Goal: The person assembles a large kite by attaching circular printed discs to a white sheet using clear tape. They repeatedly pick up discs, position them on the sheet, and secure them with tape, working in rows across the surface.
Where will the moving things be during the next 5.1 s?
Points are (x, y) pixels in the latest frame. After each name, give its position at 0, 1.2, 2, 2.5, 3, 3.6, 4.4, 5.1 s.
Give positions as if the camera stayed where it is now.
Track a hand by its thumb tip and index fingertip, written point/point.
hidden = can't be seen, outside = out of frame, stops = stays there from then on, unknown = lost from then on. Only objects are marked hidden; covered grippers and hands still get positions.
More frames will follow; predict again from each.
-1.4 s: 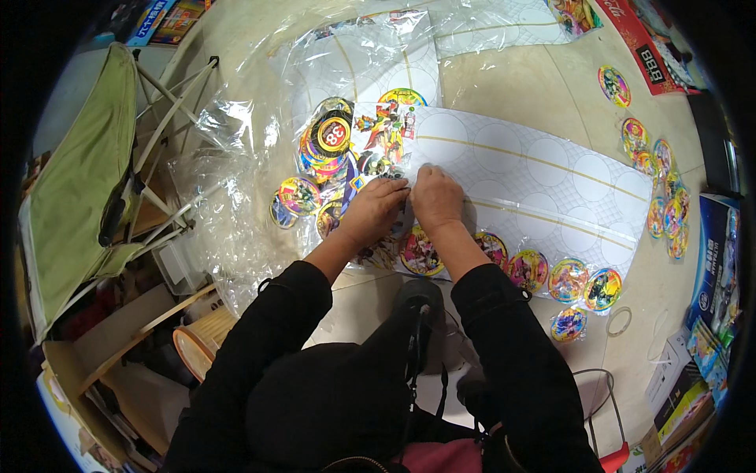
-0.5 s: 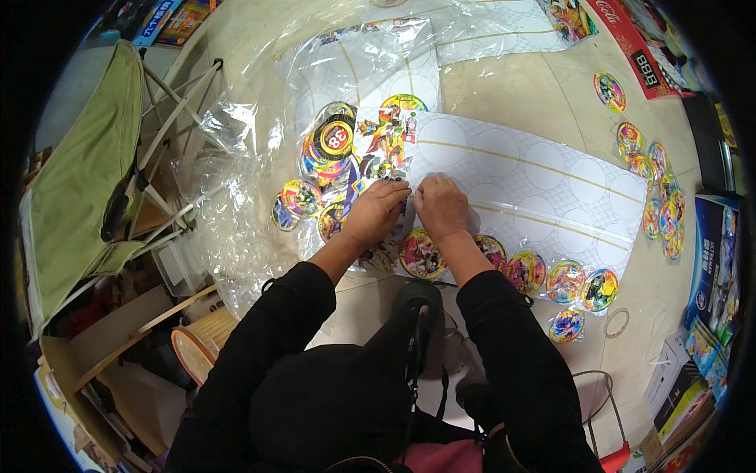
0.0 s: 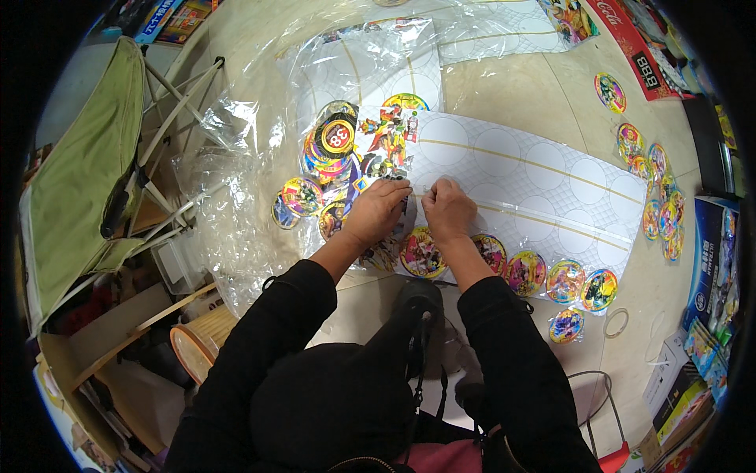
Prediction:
left hand: (399, 203)/(409, 190) (411, 214)/(418, 184) (419, 204)/(420, 182) (423, 185)/(431, 180) (412, 185)/(415, 181) (413, 187)/(415, 185) (412, 188)/(414, 182) (420, 188)/(416, 183)
right hand: (427, 193)/(435, 192) (439, 190)/(445, 195) (455, 202)/(450, 192) (455, 210)/(446, 195) (454, 210)/(446, 192) (445, 214)/(428, 194) (438, 202)/(435, 193) (425, 195)/(429, 192)

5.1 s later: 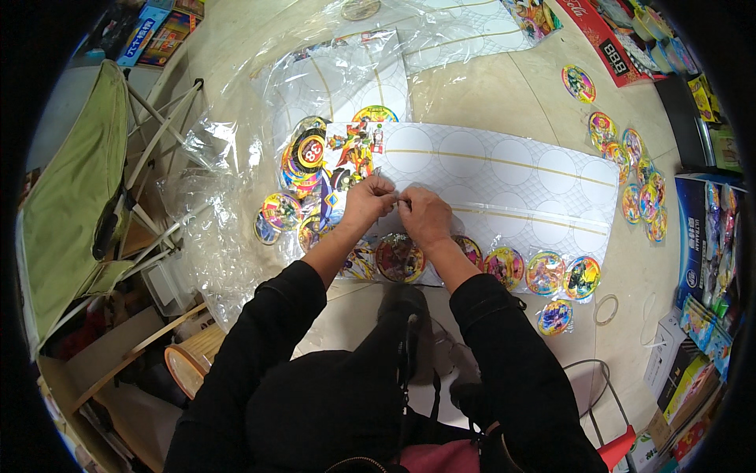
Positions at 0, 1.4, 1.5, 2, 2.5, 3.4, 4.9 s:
white sheet with cartoon header and attached discs: (465, 210) (466, 211) (464, 211) (464, 211) (466, 212) (465, 212) (711, 189)
strip of clear tape: (495, 209) (496, 210) (494, 209) (493, 210) (495, 210) (494, 211) (696, 237)
left hand: (395, 195)/(391, 191) (394, 197)/(387, 188) (391, 197)/(385, 189) (389, 194)/(386, 190) (402, 198)/(390, 192) (396, 231)/(396, 202) unknown
right hand: (400, 202)/(404, 199) (399, 201)/(404, 199) (397, 201)/(404, 199) (397, 203)/(401, 200) (422, 202)/(417, 193) (435, 205)/(425, 195) unknown

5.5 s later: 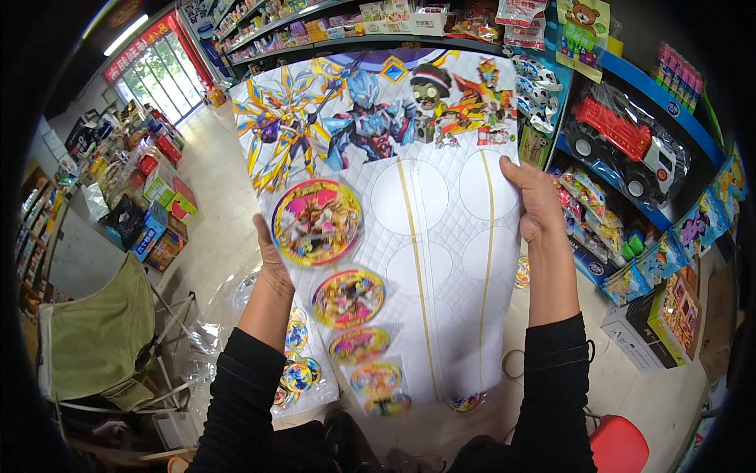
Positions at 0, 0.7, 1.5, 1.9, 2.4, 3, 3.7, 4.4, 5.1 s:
white sheet with cartoon header and attached discs: (404, 246) (423, 306) (410, 249) (411, 228) (405, 224) (415, 306) (397, 357) stops
strip of clear tape: (425, 270) (434, 311) hidden hidden hidden hidden (396, 376) stops
left hand: (244, 212)/(311, 180) (287, 352)/(316, 324) (299, 276)/(340, 259) (311, 217)/(350, 201) (303, 234)/(343, 219) (310, 247)/(353, 228) (369, 311)/(371, 300) unknown
right hand: (499, 157)/(491, 158) (383, 220)/(380, 184) (399, 142)/(452, 84) (333, 233)/(381, 99) (356, 195)/(385, 104) (364, 201)/(383, 162) (438, 309)/(437, 304) (417, 320)/(416, 316) (418, 322)/(416, 318)

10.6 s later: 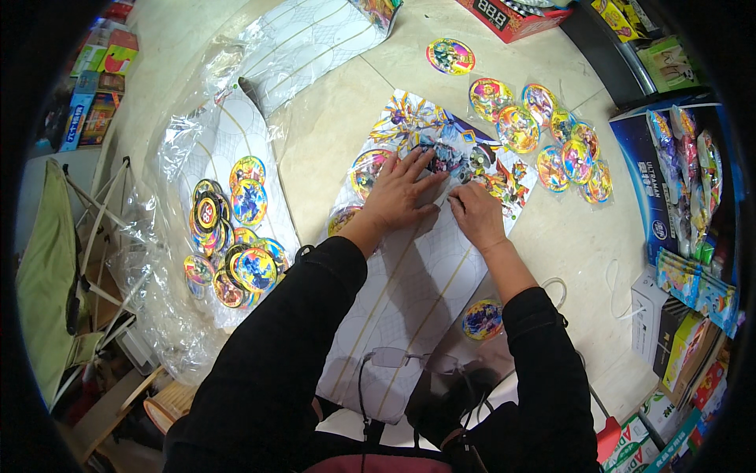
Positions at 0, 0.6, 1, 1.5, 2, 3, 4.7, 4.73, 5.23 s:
white sheet with cartoon header and attached discs: (409, 246) (410, 245) (409, 244) (407, 247) (403, 250) (403, 251) (404, 256) (406, 256) (359, 260)
strip of clear tape: (409, 278) (410, 276) (409, 276) (406, 280) (399, 281) (399, 280) (405, 274) (407, 274) (332, 264)
left hand: (433, 208)/(445, 174) (433, 209)/(444, 174) (432, 208)/(447, 174) (424, 195)/(445, 174) (412, 210)/(430, 199) (408, 247)/(430, 214) (357, 398)/(383, 385) (350, 398)/(375, 384) (241, 309)/(246, 302)
right hand: (451, 199)/(455, 194) (447, 193)/(452, 187) (444, 204)/(450, 201) (427, 261)/(431, 257) (439, 213)/(440, 205) (439, 191)/(448, 189) (543, 182)/(547, 195) (541, 182)/(544, 194) (509, 205)/(504, 199)

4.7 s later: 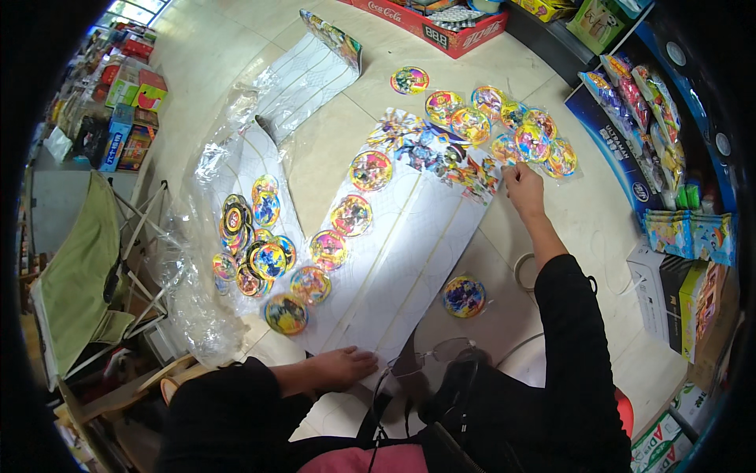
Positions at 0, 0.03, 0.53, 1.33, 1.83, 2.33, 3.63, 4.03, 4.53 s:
white sheet with cartoon header and attached discs: (384, 242) (385, 241) (347, 247) stops
strip of clear tape: (386, 258) (387, 256) (325, 250) stops
left hand: (352, 380)/(376, 368) (344, 378)/(368, 366) (254, 296)/(259, 291) (406, 248)/(399, 247) (410, 244)/(404, 247) (402, 245)/(396, 243) (393, 245)/(388, 247) (398, 244)/(392, 246) (375, 246)/(375, 249)
right hand: (503, 168)/(511, 179) (502, 168)/(508, 179) (473, 192)/(468, 188) (431, 243)/(429, 240) stops

